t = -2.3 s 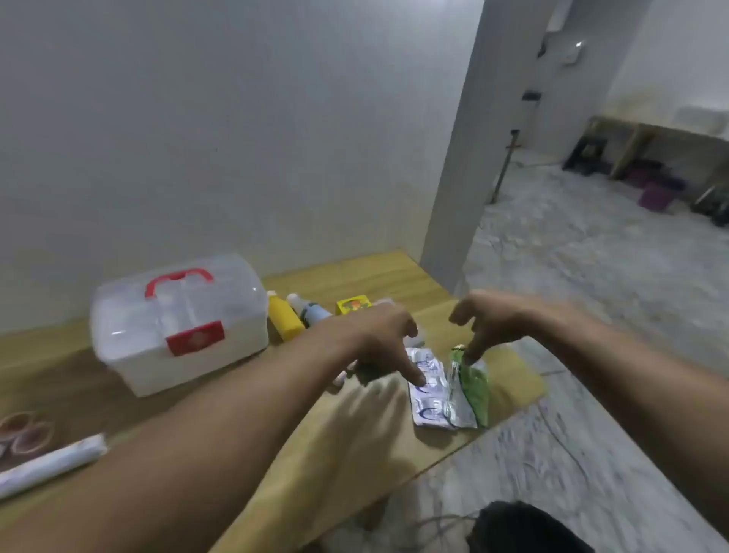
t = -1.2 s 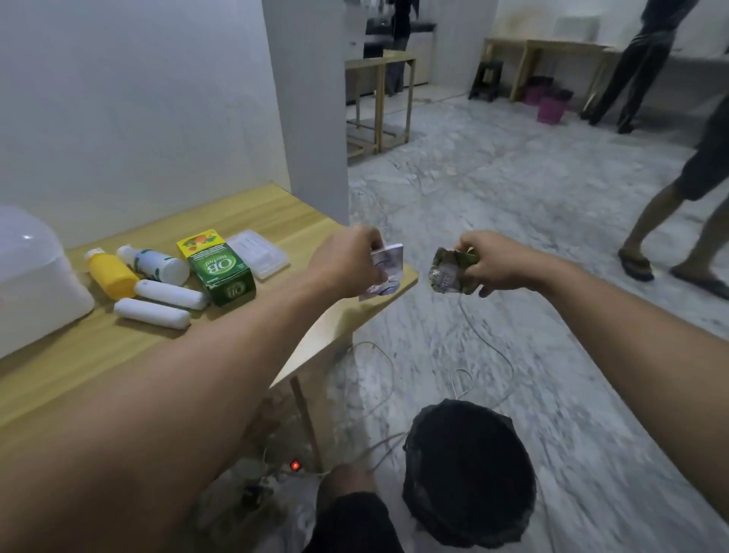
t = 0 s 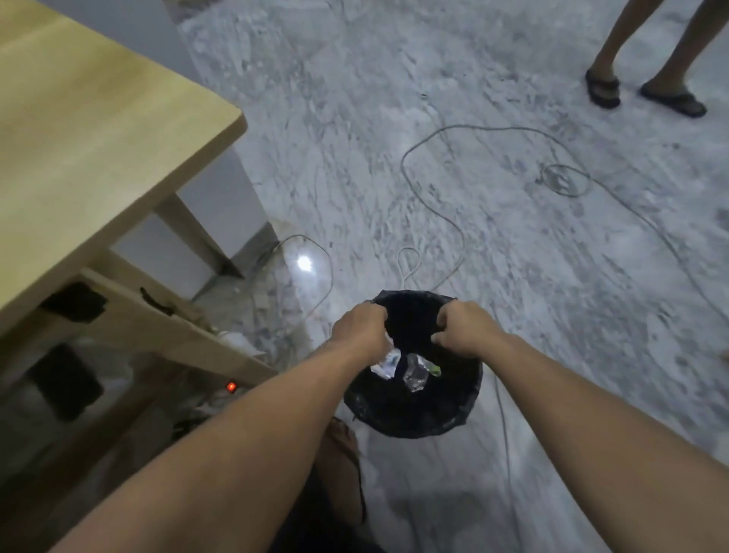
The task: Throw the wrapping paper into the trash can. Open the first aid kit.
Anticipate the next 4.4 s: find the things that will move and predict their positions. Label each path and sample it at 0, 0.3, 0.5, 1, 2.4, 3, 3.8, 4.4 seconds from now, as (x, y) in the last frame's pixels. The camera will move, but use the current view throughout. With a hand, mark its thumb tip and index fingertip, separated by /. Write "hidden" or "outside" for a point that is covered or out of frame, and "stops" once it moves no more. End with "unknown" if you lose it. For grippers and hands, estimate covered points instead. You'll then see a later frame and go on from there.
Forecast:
silver and white foil wrapper: (387, 363) (408, 390) (408, 390) hidden hidden hidden hidden hidden
green and silver foil wrapper: (419, 371) (389, 377) (389, 377) hidden hidden hidden hidden hidden
left hand: (384, 342)/(382, 329) (396, 310)/(377, 284) (392, 256)/(368, 223) outside unknown
right hand: (433, 337)/(443, 332) (424, 286)/(429, 269) (414, 234)/(417, 208) outside unknown

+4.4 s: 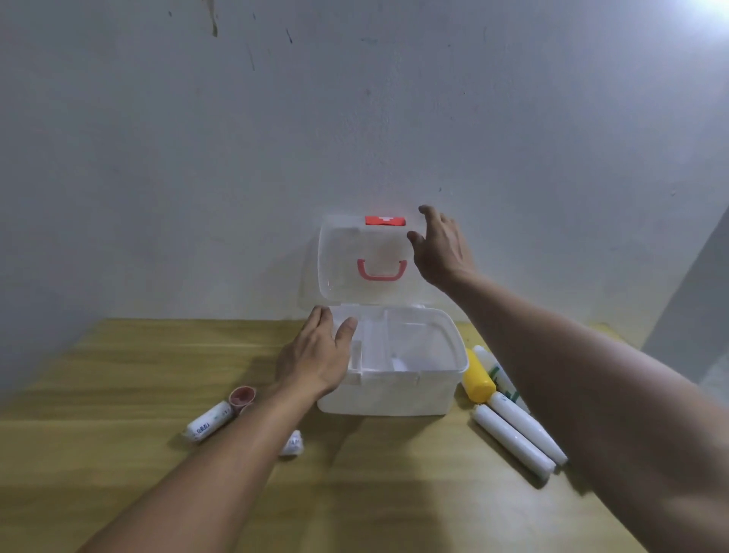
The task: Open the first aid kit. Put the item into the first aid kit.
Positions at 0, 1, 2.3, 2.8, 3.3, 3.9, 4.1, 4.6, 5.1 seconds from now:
green and yellow medicine box: (577, 419) (577, 419) (582, 413) (469, 309) (425, 334) (416, 359) (412, 358) (408, 353) (419, 364)
left hand: (350, 316)/(325, 302) (366, 330)/(358, 306) (366, 331)/(357, 305) (363, 329)/(348, 304) (364, 331)/(348, 306) (362, 330)/(346, 306) (362, 331)/(347, 307) (363, 331)/(346, 307) (362, 331)/(361, 305)
right hand: (415, 231)/(425, 206) (494, 370)/(495, 342) (548, 386)/(563, 367) (459, 268)/(479, 280) (407, 301)/(440, 304) (430, 343)/(434, 349) (428, 362)/(423, 349) (414, 360)/(415, 332) (570, 390)/(585, 374)

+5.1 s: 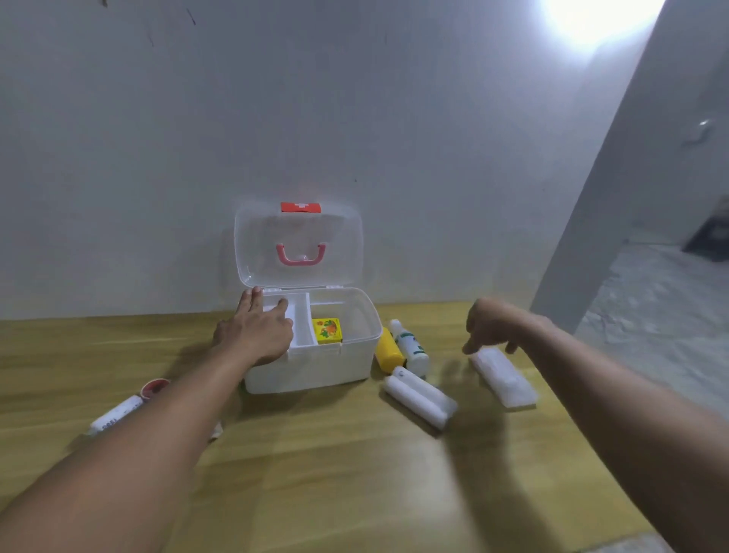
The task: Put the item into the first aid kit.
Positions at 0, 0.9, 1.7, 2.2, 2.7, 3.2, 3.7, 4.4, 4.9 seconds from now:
flat translucent white packet: (503, 377) (352, 299) (333, 318) (326, 321) stops
white bottle with green label: (409, 348) (409, 348) (409, 348) (410, 348) (411, 349) (404, 286) (345, 304) (342, 309) (342, 309)
yellow bottle with white cap: (387, 351) (387, 351) (387, 351) (387, 351) (387, 351) (387, 351) (387, 351) (387, 351) (396, 297)
right hand: (463, 353)/(476, 339) (366, 313)/(350, 286) (353, 329)/(339, 296) (326, 335)/(337, 300) (407, 333)/(415, 335) (392, 284)/(414, 266) (341, 305)/(334, 271) (392, 319)/(392, 314) (386, 302)/(400, 268)

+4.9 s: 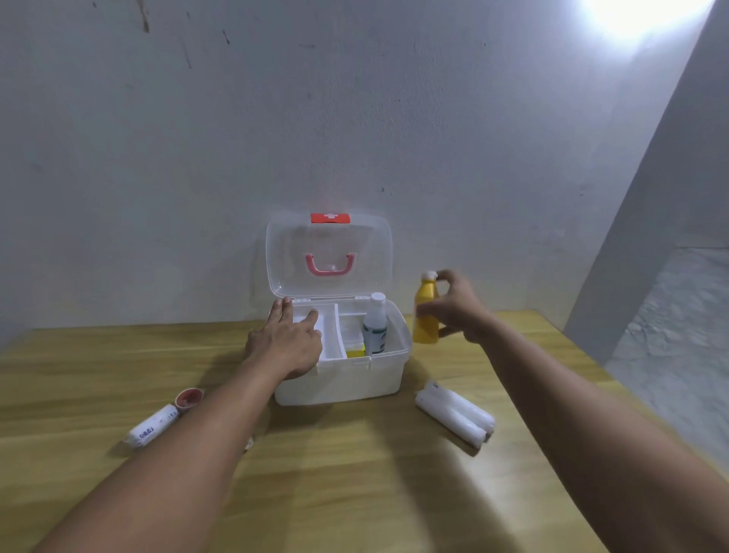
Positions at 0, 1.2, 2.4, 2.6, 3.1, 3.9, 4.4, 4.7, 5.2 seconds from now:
yellow bottle with white cap: (426, 309) (379, 336) (379, 336) (379, 336) (379, 336) (379, 336) (379, 336) hidden hidden
pair of long white gauze rolls: (456, 415) (456, 415) (395, 311) (390, 317) (389, 328) (384, 343) (381, 347) hidden hidden
left hand: (310, 324)/(312, 301) (310, 324)/(312, 301) (312, 323)/(312, 300) (310, 324)/(313, 300) (310, 323)/(312, 300) (310, 324)/(312, 301) (313, 322)/(310, 299) (294, 307)/(291, 287) (195, 388)/(206, 363)
right hand: (415, 313)/(429, 278) (429, 361)/(431, 349) (385, 287)/(405, 279) (369, 312)/(392, 294) (373, 319)/(384, 301) (389, 339)/(369, 335) (390, 325)/(367, 316) (362, 326)/(368, 298) (361, 330)/(368, 303)

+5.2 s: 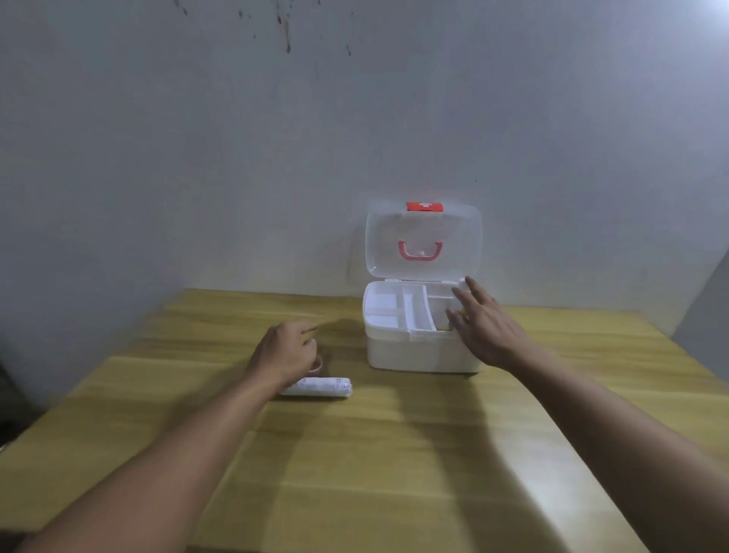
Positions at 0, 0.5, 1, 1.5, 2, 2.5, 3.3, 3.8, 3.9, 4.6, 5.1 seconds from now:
pair of white bandage rolls in printed wrappers: (314, 388) (319, 388) (288, 381) (343, 298) (404, 292) (416, 307) stops
pair of red and white tape rolls: (314, 365) (314, 365) (314, 365) (314, 365) (314, 365) (314, 365) (314, 365) (336, 319) (357, 302) (401, 317) (397, 317)
left hand: (310, 341)/(317, 323) (325, 392)/(332, 370) (292, 393)/(292, 373) (347, 312)/(343, 299) (398, 296)/(391, 299) (394, 279)/(397, 293) (336, 364)/(317, 333) (349, 333)/(342, 310) (371, 315)/(367, 297) (399, 309)/(395, 289) (383, 319)/(381, 333)

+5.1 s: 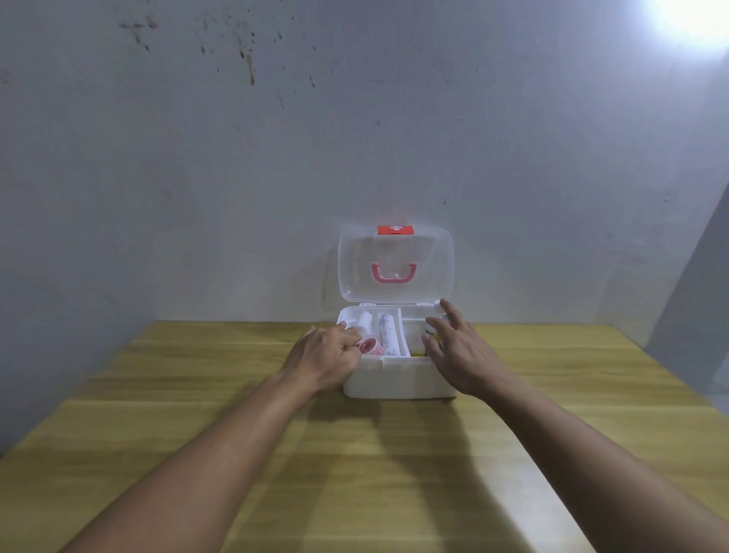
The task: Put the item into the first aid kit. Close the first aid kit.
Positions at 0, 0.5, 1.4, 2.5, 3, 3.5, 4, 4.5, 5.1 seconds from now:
translucent first aid kit lid with red handle and latch: (395, 265) (395, 265) (396, 264) (394, 279) (399, 314) (402, 328) (401, 328) (401, 328) (400, 315)
left hand: (354, 348)/(354, 362) (369, 350)/(370, 364) (366, 232)/(352, 236) (345, 280)/(341, 267) (348, 330)/(348, 298) (394, 357)/(373, 299) (396, 367)/(378, 303) (399, 366)/(378, 305) (383, 349)/(375, 293)
right hand: (424, 333)/(426, 321) (425, 334)/(426, 324) (425, 328)/(434, 299) (435, 303)/(423, 267) (430, 336)/(426, 320) (430, 362)/(430, 317) (419, 368)/(428, 312) (420, 366)/(428, 314) (444, 344)/(425, 297)

